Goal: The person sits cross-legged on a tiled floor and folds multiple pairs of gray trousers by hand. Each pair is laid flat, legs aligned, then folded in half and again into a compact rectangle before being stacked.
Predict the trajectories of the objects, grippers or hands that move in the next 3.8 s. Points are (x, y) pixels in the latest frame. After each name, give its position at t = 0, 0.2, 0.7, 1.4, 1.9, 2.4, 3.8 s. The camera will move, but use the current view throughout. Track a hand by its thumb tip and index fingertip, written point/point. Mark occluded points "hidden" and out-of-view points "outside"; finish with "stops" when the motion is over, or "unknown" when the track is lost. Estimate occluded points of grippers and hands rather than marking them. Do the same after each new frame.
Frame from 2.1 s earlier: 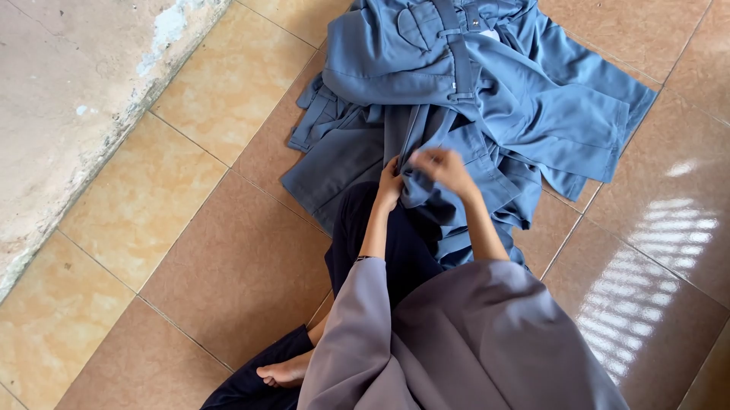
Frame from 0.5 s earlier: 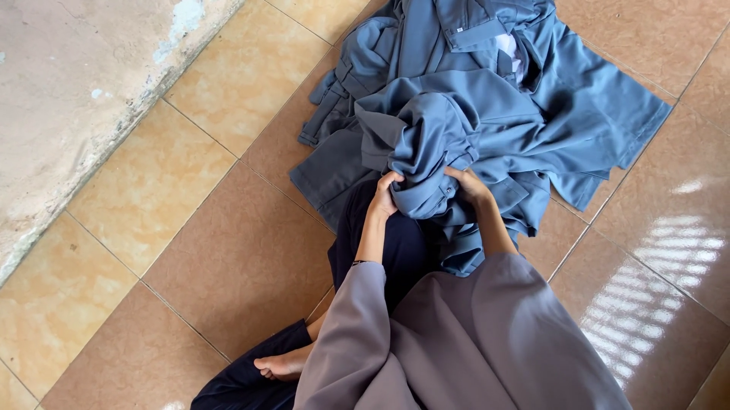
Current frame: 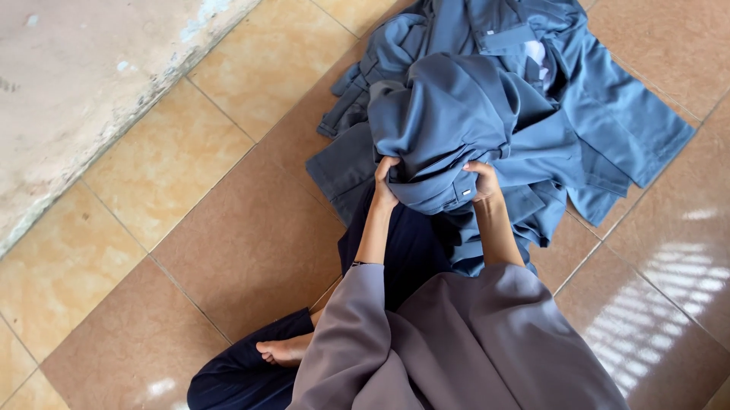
blue-gray trousers: (451, 131) (413, 122) (258, 162) (222, 224) (225, 225) (223, 225) (232, 223)
left hand: (397, 153)/(402, 148) (364, 157)/(370, 153) (220, 227)/(226, 220) (231, 269)/(224, 266) (294, 291)/(259, 267) (202, 302)/(195, 291) (228, 278)/(218, 284)
right hand: (460, 165)/(457, 139) (431, 164)/(424, 133) (292, 192)/(273, 166) (271, 222)/(270, 211) (264, 223)/(263, 211) (296, 196)/(294, 188) (267, 204)/(262, 202)

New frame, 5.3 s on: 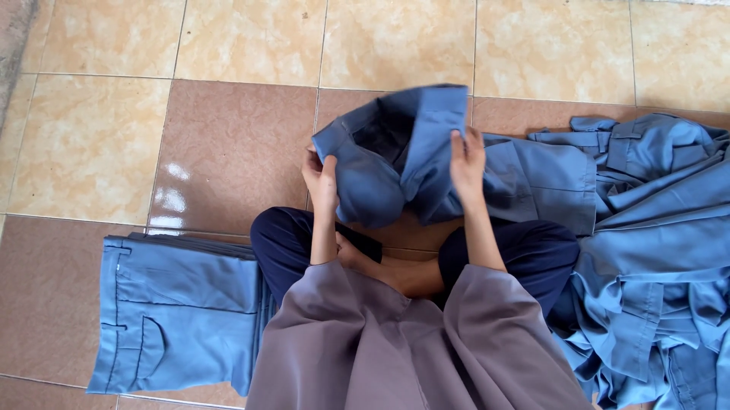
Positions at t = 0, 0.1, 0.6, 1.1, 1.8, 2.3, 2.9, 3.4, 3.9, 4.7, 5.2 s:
blue-gray trousers: (416, 157) (404, 150) (413, 160) (400, 140) (403, 140) (401, 144) (400, 147) (398, 146) (395, 144) (378, 142) (404, 151)
left hand: (332, 161)/(326, 153) (339, 154)/(331, 144) (368, 137)/(354, 141) (299, 87)/(269, 69) (278, 99)/(246, 85) (278, 97)/(244, 86) (270, 100)/(242, 91) (268, 103)/(240, 95) (273, 106)/(246, 98) (208, 104)/(211, 108) (267, 123)/(270, 122)
right hand: (457, 132)/(455, 126) (424, 131)/(424, 121) (379, 171)/(373, 146) (415, 180)/(436, 162) (489, 156)/(482, 150) (418, 178)/(441, 181) (413, 196)/(434, 195) (417, 180)/(421, 177) (382, 187)/(379, 175) (458, 170)/(457, 167) (494, 175)/(504, 161)

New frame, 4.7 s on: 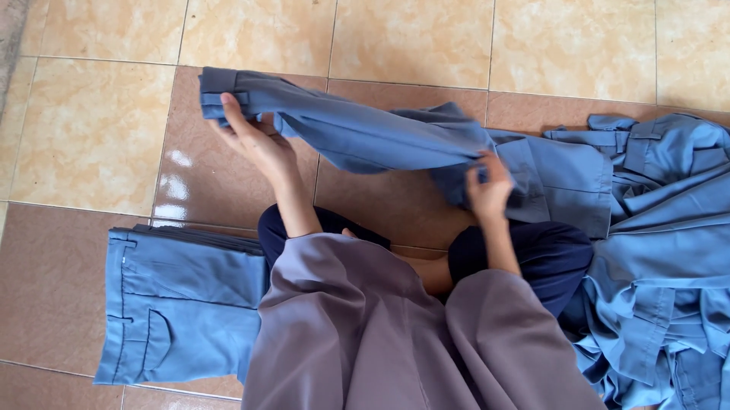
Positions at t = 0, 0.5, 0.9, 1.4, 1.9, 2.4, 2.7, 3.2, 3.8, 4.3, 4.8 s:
blue-gray trousers: (394, 137) (419, 146) (472, 134) (479, 110) (468, 133) (466, 130) (419, 125) (395, 120) (392, 118) (383, 113) (376, 128)
left hand: (220, 93)/(221, 97) (278, 114)/(281, 112) (349, 120)/(352, 102) (289, 154)/(281, 155) (413, 198)/(407, 177) (384, 172)/(380, 171) (324, 161)/(321, 161) (310, 164)/(305, 164) (292, 160)/(291, 160) (301, 164)/(299, 166) (288, 168)/(287, 163)
right hand: (472, 167)/(471, 163) (509, 172)/(520, 158) (587, 143)/(623, 125) (523, 162)/(514, 148) (470, 197)/(467, 171) (487, 191)/(490, 174) (489, 188)/(488, 171) (509, 176)/(511, 159) (499, 175)/(519, 160) (533, 126)/(529, 110) (521, 180)/(542, 166)

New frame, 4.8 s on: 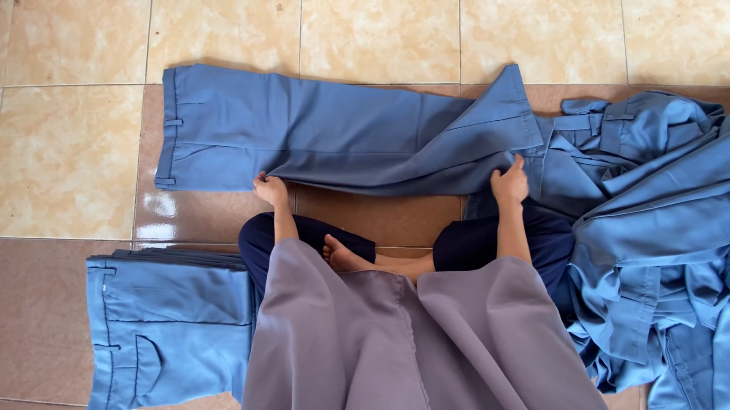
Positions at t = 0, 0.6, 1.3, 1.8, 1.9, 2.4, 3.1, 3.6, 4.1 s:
blue-gray trousers: (348, 131) (347, 132) (319, 136) (319, 138) (319, 138) (319, 138) (318, 141) stops
left hand: (264, 179)/(262, 174) (351, 190)/(328, 160) (342, 193)/(334, 159) (342, 193)/(335, 163) (342, 193)/(335, 162) (342, 192)/(335, 163) (339, 186)/(333, 185) (346, 202)/(344, 197) (350, 200)/(343, 187)
right hand: (497, 171)/(517, 155) (468, 170)/(490, 157) (441, 173)/(441, 156) (439, 174)/(441, 164) (439, 176)/(440, 161) (457, 167)/(453, 167) (484, 176)/(500, 173) (504, 176)/(517, 175) (517, 162)/(521, 171)

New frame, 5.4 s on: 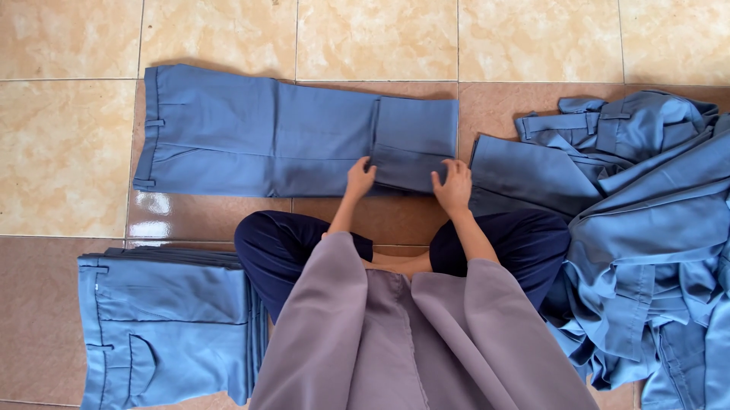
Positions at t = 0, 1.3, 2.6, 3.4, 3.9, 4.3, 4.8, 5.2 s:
blue-gray trousers: (308, 137) (278, 135) (406, 137) (393, 142) (391, 141) (382, 142) (353, 142) (354, 141)
left hand: (374, 165)/(369, 157) (310, 170)/(280, 158) (331, 168)/(321, 155) (341, 176)/(340, 166) (422, 159)/(410, 159) (380, 150)/(369, 136) (296, 164)/(272, 151) (361, 196)/(353, 198)
right hand: (434, 173)/(443, 162) (399, 195)/(396, 180) (556, 141)/(563, 139) (429, 173)/(426, 163) (415, 182)/(418, 182) (415, 181)/(421, 162) (426, 187)/(415, 163) (421, 190)/(410, 178)

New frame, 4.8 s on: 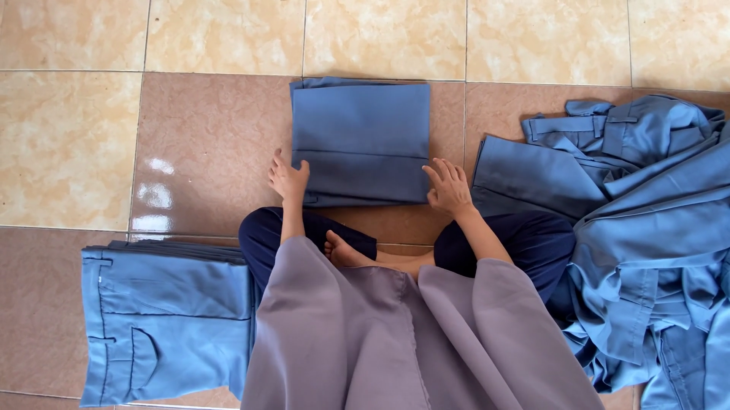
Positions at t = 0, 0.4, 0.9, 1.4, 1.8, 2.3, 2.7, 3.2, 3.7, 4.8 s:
blue-gray trousers: (360, 142) (361, 141) (386, 130) (389, 141) (389, 142) (390, 142) (390, 142) (390, 145) (390, 144) (412, 144)
left hand: (303, 163)/(279, 150) (367, 197)/(359, 199) (341, 171)/(337, 165) (358, 187)/(337, 183) (355, 183)/(334, 174) (358, 188)/(343, 181) (360, 179)/(344, 176) (356, 192)/(347, 188) (355, 183)/(340, 181) (409, 175)/(394, 169)
right hand: (433, 190)/(423, 165) (427, 192)/(416, 180) (431, 177)/(435, 161) (426, 179)/(444, 174) (439, 174)/(460, 159) (431, 184)/(447, 174) (425, 185)/(436, 174) (429, 186)/(431, 182) (435, 173)/(442, 186) (439, 171)/(456, 143)

